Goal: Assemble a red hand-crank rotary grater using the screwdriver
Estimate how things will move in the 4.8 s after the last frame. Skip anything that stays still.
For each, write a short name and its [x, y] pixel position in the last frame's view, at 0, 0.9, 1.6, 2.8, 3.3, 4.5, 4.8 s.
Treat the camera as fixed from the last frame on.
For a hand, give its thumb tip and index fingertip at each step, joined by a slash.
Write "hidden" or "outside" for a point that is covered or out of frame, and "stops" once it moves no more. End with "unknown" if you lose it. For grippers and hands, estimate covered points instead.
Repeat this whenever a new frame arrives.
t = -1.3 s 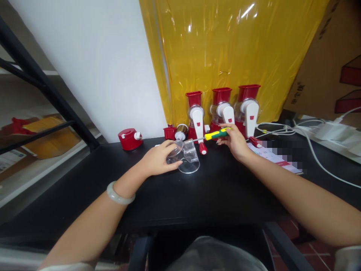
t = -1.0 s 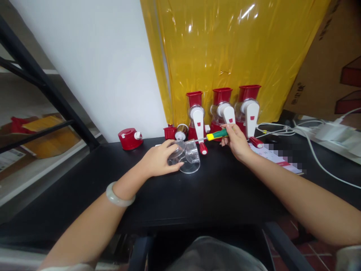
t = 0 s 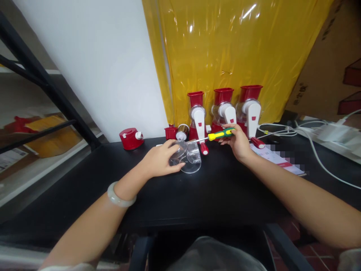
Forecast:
left hand: [183, 165]/[180, 151] [183, 163]/[180, 150] [181, 160]/[174, 155] [180, 157]/[177, 140] stops
right hand: [229, 127]/[224, 127] [228, 129]/[223, 127] [224, 118]/[220, 127] [222, 121]/[222, 125] [223, 120]/[225, 129] [224, 119]/[224, 129] [225, 125]/[222, 127]

